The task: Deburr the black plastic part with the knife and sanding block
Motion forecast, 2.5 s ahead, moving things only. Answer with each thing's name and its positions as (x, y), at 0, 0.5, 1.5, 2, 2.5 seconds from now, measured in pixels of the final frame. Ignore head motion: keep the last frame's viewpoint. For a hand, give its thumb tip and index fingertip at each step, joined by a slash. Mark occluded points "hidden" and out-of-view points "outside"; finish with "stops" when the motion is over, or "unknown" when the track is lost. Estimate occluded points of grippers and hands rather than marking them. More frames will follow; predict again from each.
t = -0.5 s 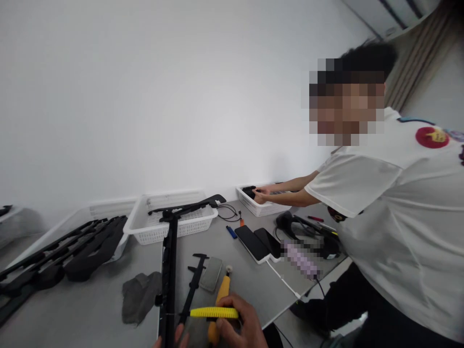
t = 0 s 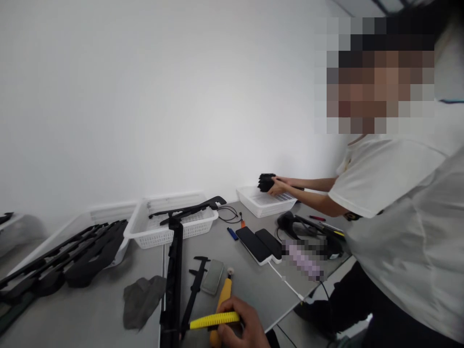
long black plastic part: hidden (178, 317) (186, 311) (189, 318) (192, 326)
yellow utility knife: (213, 320) (222, 321) (234, 338) outside (246, 337)
right hand: (218, 327)/(219, 318) (225, 323)/(226, 322) (238, 341)/(237, 337) outside (249, 346)/(247, 337)

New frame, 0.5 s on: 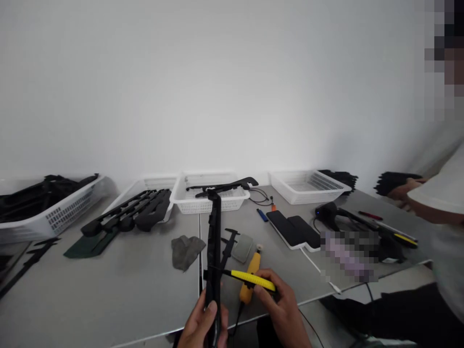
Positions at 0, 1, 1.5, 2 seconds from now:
long black plastic part: (214, 266) (221, 263) (223, 269) (225, 275)
yellow utility knife: (252, 279) (262, 295) (260, 309) (274, 298)
left hand: (216, 299)/(222, 289) (218, 315)/(219, 292) unknown
right hand: (255, 281)/(254, 281) (266, 298)/(264, 295) (267, 311)/(264, 303) (276, 305)/(274, 298)

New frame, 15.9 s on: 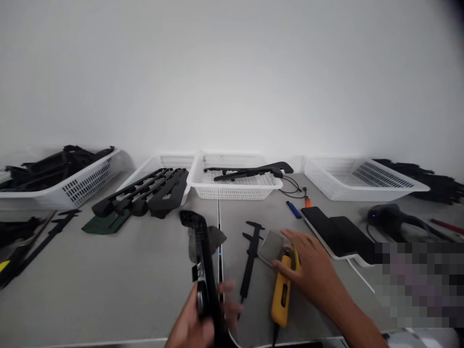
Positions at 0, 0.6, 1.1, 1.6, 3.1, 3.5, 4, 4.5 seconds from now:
long black plastic part: (207, 276) (234, 260) (235, 260) (232, 262) (227, 255) stops
grey sanding block: (271, 247) (250, 209) (244, 214) (239, 218) (239, 225) (243, 222) (242, 216) (242, 215)
left hand: (209, 283)/(215, 264) (246, 216)/(238, 202) (243, 225)/(239, 212) (240, 224)/(232, 208) (233, 211)/(231, 206) (234, 214)/(234, 215) (228, 213)/(225, 209) (229, 213)/(226, 210)
right hand: (279, 261)/(282, 236) (248, 217)/(245, 196) (238, 227)/(237, 201) (236, 227)/(235, 202) (239, 236)/(232, 206) (244, 237)/(238, 197) (240, 229)/(242, 194) (236, 227)/(242, 195)

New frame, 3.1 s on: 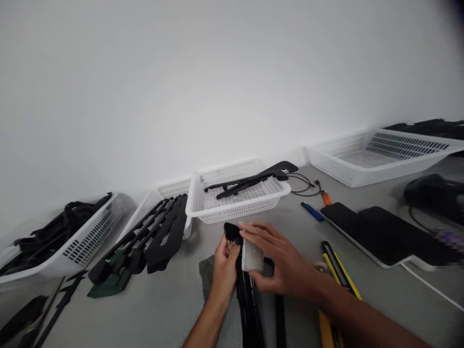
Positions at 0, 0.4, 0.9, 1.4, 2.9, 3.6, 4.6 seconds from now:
long black plastic part: (248, 300) (250, 300) (247, 294) (249, 296) (250, 298) (256, 297) (261, 307)
grey sanding block: (252, 255) (256, 251) (254, 242) (253, 241) (250, 246) (262, 231) (253, 232)
left hand: (241, 239)/(239, 230) (244, 242)/(245, 240) (237, 239)/(234, 234) (239, 240)/(236, 234) (239, 236)/(235, 233) (247, 244)/(248, 241) (259, 253)/(258, 259)
right hand: (257, 267)/(239, 234) (264, 267)/(242, 223) (256, 258)/(246, 217) (251, 256)/(246, 217) (259, 265)/(245, 239) (266, 251)/(254, 228) (255, 254)/(248, 226)

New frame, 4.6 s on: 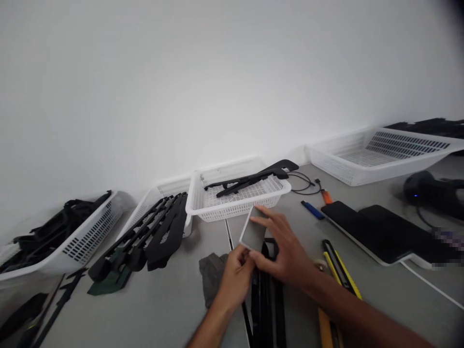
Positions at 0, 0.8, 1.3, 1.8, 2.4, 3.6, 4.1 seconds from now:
long black plastic part: (261, 304) (248, 298) (249, 293) (247, 289) (249, 290) stops
grey sanding block: (254, 230) (257, 259) (259, 241) (253, 247) (254, 250) stops
left hand: (260, 250)/(259, 256) (238, 234)/(240, 239) (244, 239)/(242, 233) (239, 236)/(244, 232) (242, 240)/(245, 238) (234, 240)/(238, 233) (240, 240)/(245, 237)
right hand: (255, 252)/(248, 223) (249, 270)/(249, 248) (248, 262)/(249, 219) (245, 269)/(243, 220) (245, 269)/(243, 226) (243, 262)/(243, 230) (243, 272)/(239, 236)

